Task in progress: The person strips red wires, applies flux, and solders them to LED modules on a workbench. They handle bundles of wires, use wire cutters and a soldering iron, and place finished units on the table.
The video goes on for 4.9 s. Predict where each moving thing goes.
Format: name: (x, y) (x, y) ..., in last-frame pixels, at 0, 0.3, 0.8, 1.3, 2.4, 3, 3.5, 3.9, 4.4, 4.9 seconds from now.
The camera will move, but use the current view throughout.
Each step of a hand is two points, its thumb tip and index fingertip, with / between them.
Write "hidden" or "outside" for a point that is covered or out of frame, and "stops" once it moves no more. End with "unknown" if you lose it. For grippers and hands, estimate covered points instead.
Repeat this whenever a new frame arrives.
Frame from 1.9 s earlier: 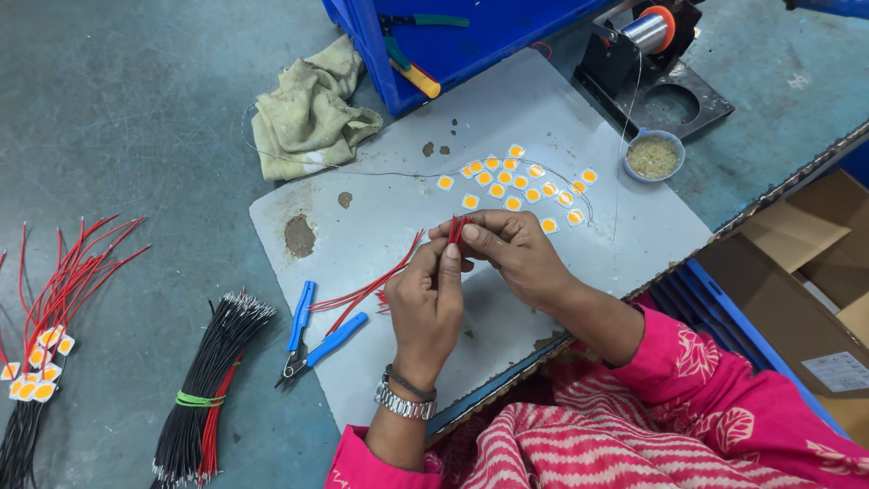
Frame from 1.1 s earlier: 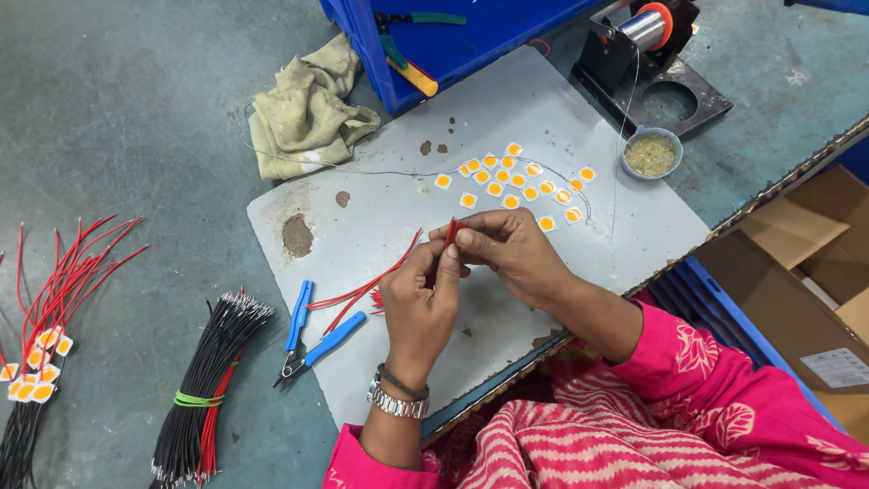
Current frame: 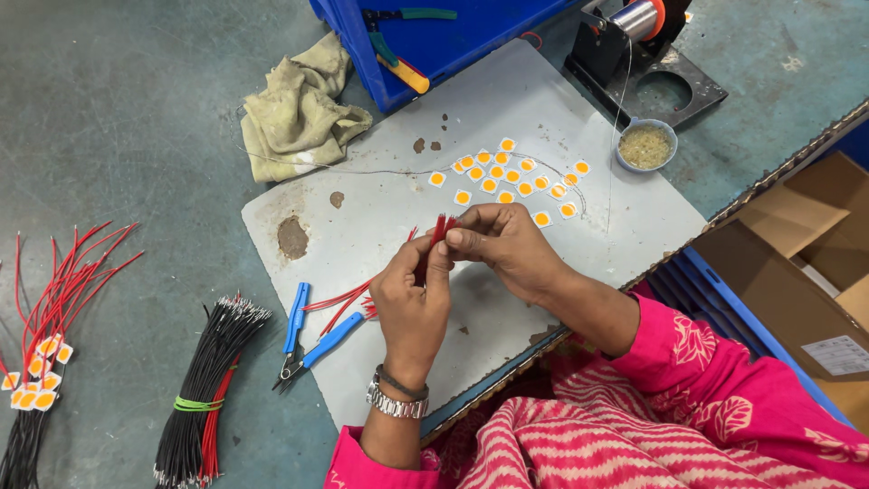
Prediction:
bunch of short red wires: (426, 255) (426, 255) (315, 258) (396, 280) (421, 277) (429, 271) (452, 279) (445, 286) (426, 335) (492, 326)
left hand: (444, 243)/(444, 236) (442, 245)/(443, 240) (329, 246)/(329, 242) (417, 245)/(414, 241) (443, 251)/(443, 257) (452, 246)/(445, 238) (474, 259)/(460, 252) (485, 286)/(477, 280) (476, 331)/(470, 298) (516, 316)/(507, 297)
right hand: (454, 233)/(448, 235) (456, 234)/(449, 238) (433, 270)/(430, 268) (451, 242)/(438, 233) (464, 239)/(449, 237) (463, 228)/(458, 226) (483, 247)/(469, 246) (502, 279)/(487, 280) (493, 305)/(478, 270) (536, 298)/(523, 262)

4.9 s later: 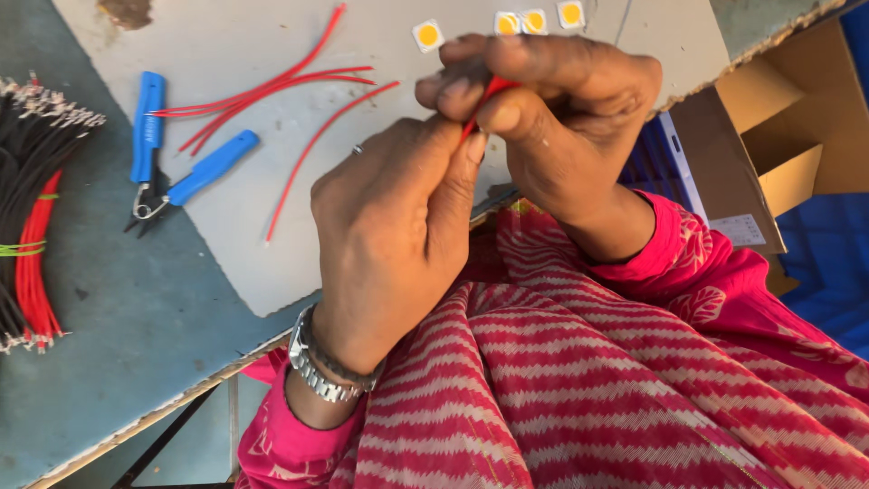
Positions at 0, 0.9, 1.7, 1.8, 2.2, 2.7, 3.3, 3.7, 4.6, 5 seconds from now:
bunch of short red wires: (441, 149) (428, 102) (422, 100) (418, 99) (411, 98) (407, 98) (408, 99) (403, 112) (331, 120) (260, 309)
small blue flux cup: outside outside outside outside outside outside outside outside outside (591, 25)
left hand: (476, 138)/(468, 107) (482, 86)/(472, 63) (465, 85)/(464, 82) (462, 86)/(457, 91) (455, 85)/(451, 79) (451, 83)/(446, 78) (457, 87)/(452, 82) (456, 104)/(446, 102) (372, 104)/(358, 94) (299, 243)/(289, 239)
right hand: (509, 113)/(503, 49) (514, 45)/(494, 10) (478, 85)/(478, 3) (471, 88)/(464, 9) (466, 75)/(439, 51) (467, 70)/(443, 64) (463, 68)/(438, 65) (458, 74)/(436, 74) (652, 3)/outside unknown

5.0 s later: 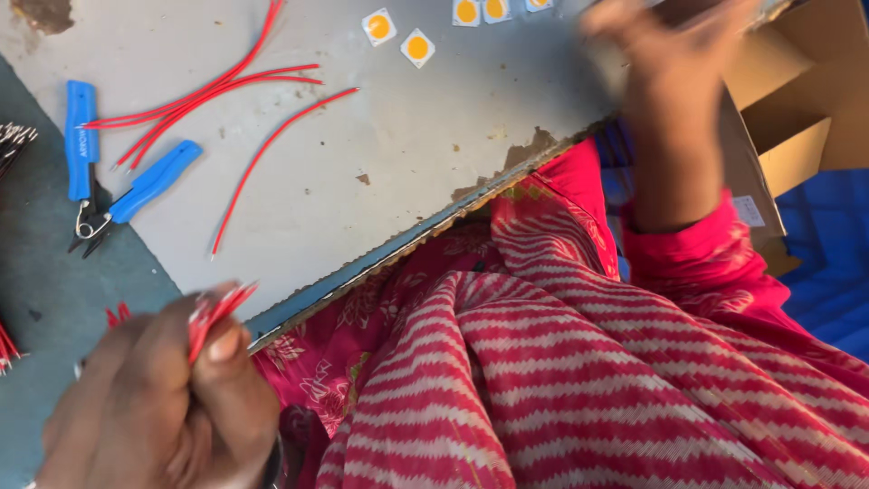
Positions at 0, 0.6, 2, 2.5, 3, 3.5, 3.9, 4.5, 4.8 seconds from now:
bunch of short red wires: (190, 337) (310, 254) (325, 248) (327, 247) (329, 249) (332, 253) (329, 256) (327, 249) (327, 247)
small blue flux cup: outside (388, 145) (387, 186) (386, 181) (385, 184) (384, 167) (392, 158) (391, 169) (388, 176)
left hand: (233, 261)/(224, 256) (341, 227)/(337, 231) (364, 215)/(347, 249) (367, 215)/(364, 242) (371, 215)/(365, 241) (366, 222)/(355, 252) (362, 227)/(353, 257) (358, 211)/(357, 242) (356, 204)/(357, 236)

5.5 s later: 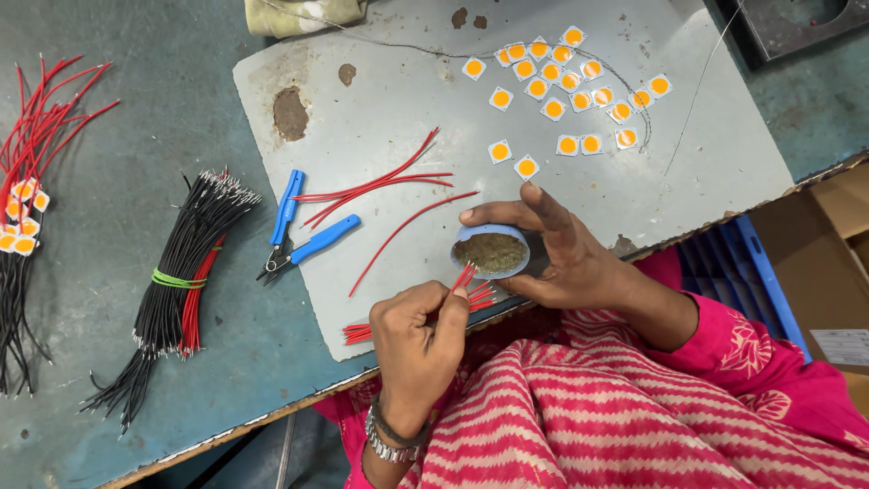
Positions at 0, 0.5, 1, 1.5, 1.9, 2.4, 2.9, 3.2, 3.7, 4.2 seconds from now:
bunch of short red wires: (426, 316) (424, 317) (421, 315) (421, 314) (424, 308) (424, 309) (422, 308) (421, 309) (408, 309) (391, 308)
left hand: (457, 290)/(447, 313) (451, 292)/(438, 319) (446, 289)/(447, 301) (448, 283)/(433, 316) (451, 279)/(429, 307) (452, 282)/(432, 314) (451, 281)/(442, 298) (453, 281)/(447, 300) (450, 288)/(445, 283) (446, 290)/(442, 269)
right hand: (491, 278)/(529, 191) (489, 276)/(529, 189) (492, 280)/(529, 191) (491, 282)/(524, 199) (495, 287)/(516, 207) (496, 279)/(522, 190) (494, 278)/(528, 178) (496, 278)/(535, 170) (497, 278)/(543, 160) (498, 281)/(539, 163)

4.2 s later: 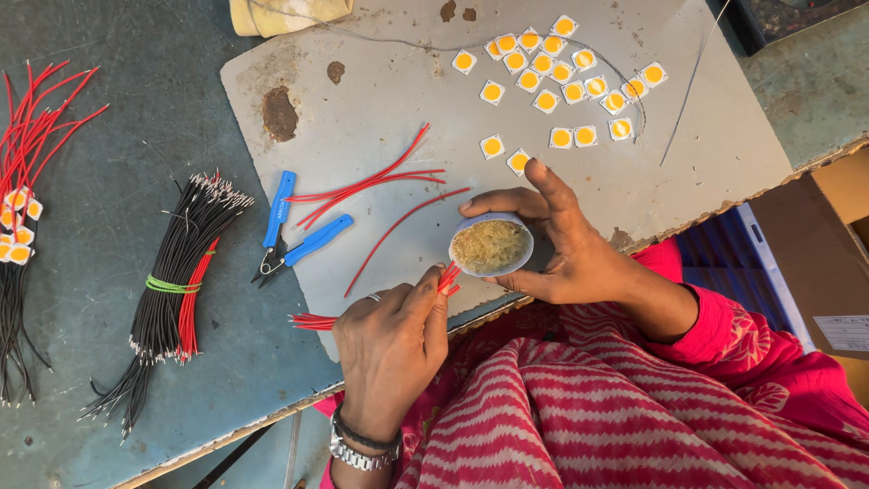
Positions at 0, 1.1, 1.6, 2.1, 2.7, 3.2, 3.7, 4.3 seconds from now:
bunch of short red wires: (387, 311) (411, 310) stops
small blue flux cup: (490, 244) (489, 242) (490, 249) (487, 260) stops
left hand: (442, 291)/(437, 270) (442, 288)/(436, 290) (444, 294)/(428, 318) (455, 286)/(440, 306) (452, 290)/(433, 313) (460, 282)/(442, 299) (449, 286)/(432, 305) (452, 283)/(436, 296)
right hand: (495, 280)/(533, 162) (493, 276)/(532, 168) (492, 282)/(533, 187) (494, 283)/(529, 206) (490, 282)/(525, 202) (491, 281)/(524, 211) stops

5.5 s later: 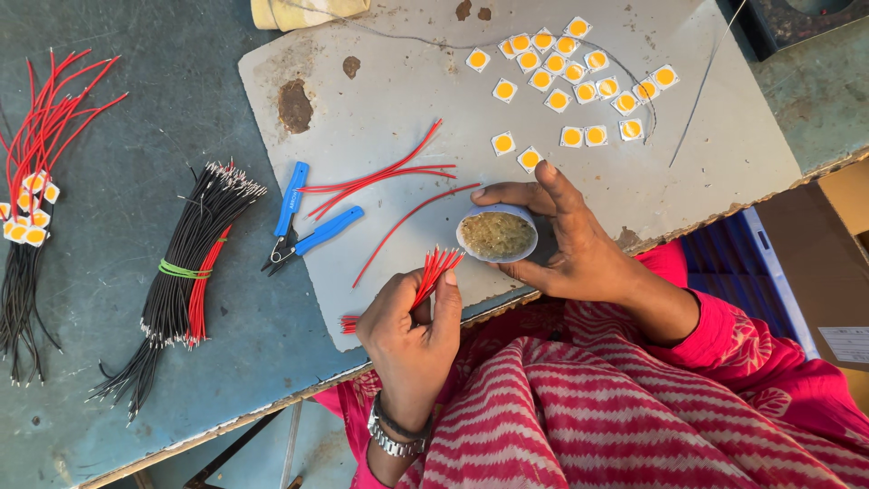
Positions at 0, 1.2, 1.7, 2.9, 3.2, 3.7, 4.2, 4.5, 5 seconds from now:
bunch of short red wires: (411, 300) (418, 293) (418, 293) (405, 294) (403, 297) (400, 298) (386, 287) (394, 278) (352, 217)
small blue flux cup: (497, 234) (494, 254) (494, 252) (494, 257) (491, 258) (490, 249) (724, 67) (754, 62) (731, 76)
left hand: (448, 275)/(435, 284) (454, 275)/(434, 297) (456, 277)/(434, 299) (438, 275)/(413, 305) (435, 277)/(415, 305) (429, 278)/(407, 308) (420, 259)/(417, 254) (444, 257)/(437, 244) (404, 185)/(391, 180)
right hand: (496, 263)/(542, 165) (498, 275)/(532, 205) (497, 273)/(537, 199) (497, 275)/(530, 202) (495, 277)/(525, 208) (492, 276)/(526, 189) (668, 115)/outside (702, 89)/outside (470, 118)/(454, 58)

